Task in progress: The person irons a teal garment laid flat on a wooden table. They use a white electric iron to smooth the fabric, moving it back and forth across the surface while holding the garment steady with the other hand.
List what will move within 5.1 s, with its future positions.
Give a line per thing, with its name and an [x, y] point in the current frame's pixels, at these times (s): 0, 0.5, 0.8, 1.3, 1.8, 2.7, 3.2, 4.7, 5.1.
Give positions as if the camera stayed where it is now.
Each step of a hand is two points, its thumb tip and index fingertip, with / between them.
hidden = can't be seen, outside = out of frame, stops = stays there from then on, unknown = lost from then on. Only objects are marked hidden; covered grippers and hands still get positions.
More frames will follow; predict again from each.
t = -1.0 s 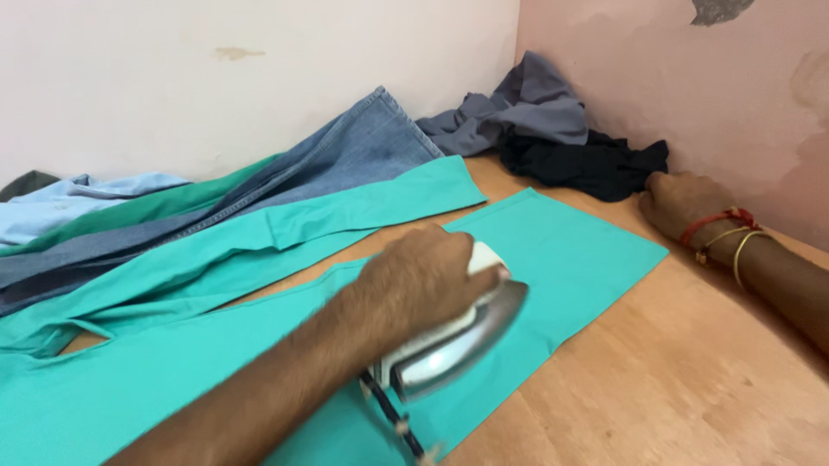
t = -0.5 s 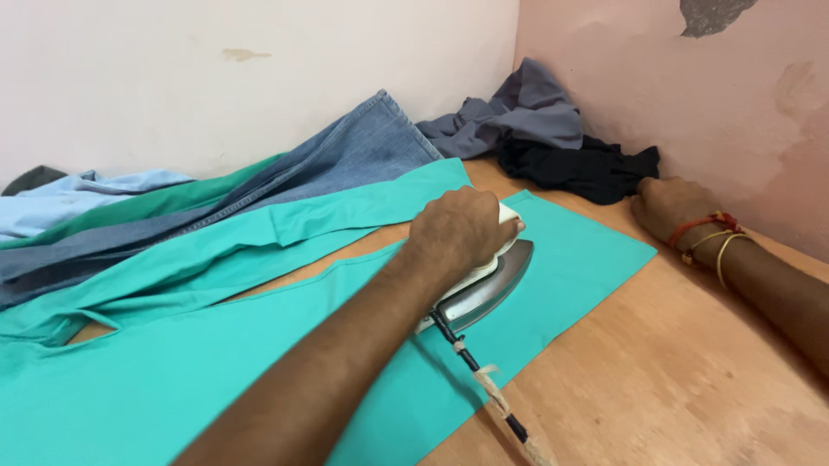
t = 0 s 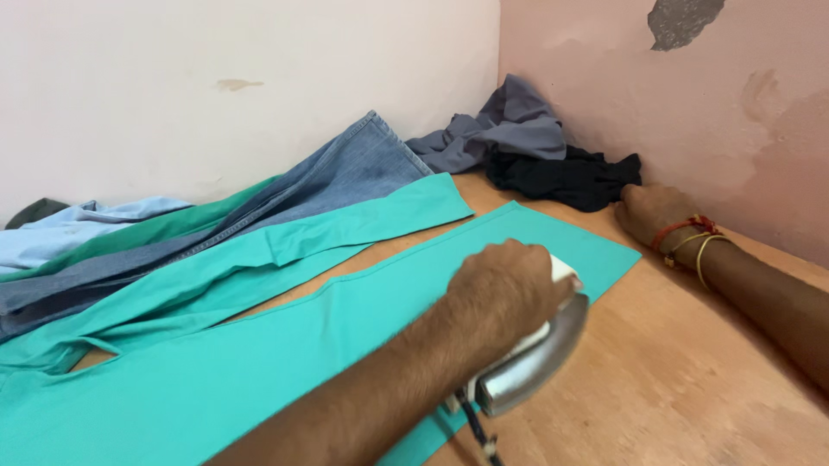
white electric iron: [525, 339] [448, 307] [380, 396] [272, 363] outside [414, 320] [355, 330] [374, 320] outside
left hand: [574, 288]/[530, 292] [490, 253]/[450, 260] [426, 336]/[375, 335] [311, 304]/[278, 316] [265, 432]/[258, 446] [29, 420]/[54, 393] outside outside outside
right hand: [620, 206]/[632, 209] [624, 205]/[636, 209] [625, 210]/[636, 212] [623, 214]/[636, 217] [497, 232]/[486, 217] [367, 280]/[368, 273] [315, 310]/[300, 286] [331, 324]/[354, 278] outside/[26, 415]

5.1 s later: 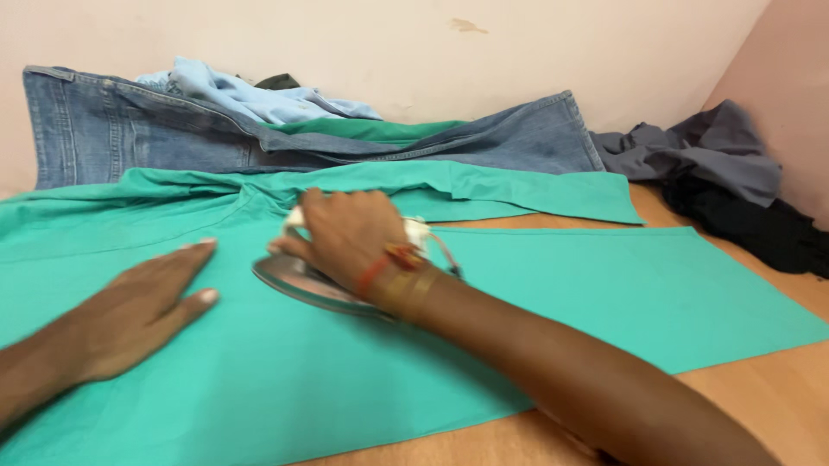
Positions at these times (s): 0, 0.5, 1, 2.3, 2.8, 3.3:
white electric iron: [339, 269] [275, 256] [229, 382] [81, 373] [109, 272] [406, 268]
left hand: [202, 300]/[205, 245] [106, 300]/[124, 250] [47, 292]/[43, 259] unknown
right hand: [274, 248]/[320, 222] [203, 246]/[258, 218] [131, 408]/[216, 338] outside outside/[38, 244] [340, 268]/[379, 238]

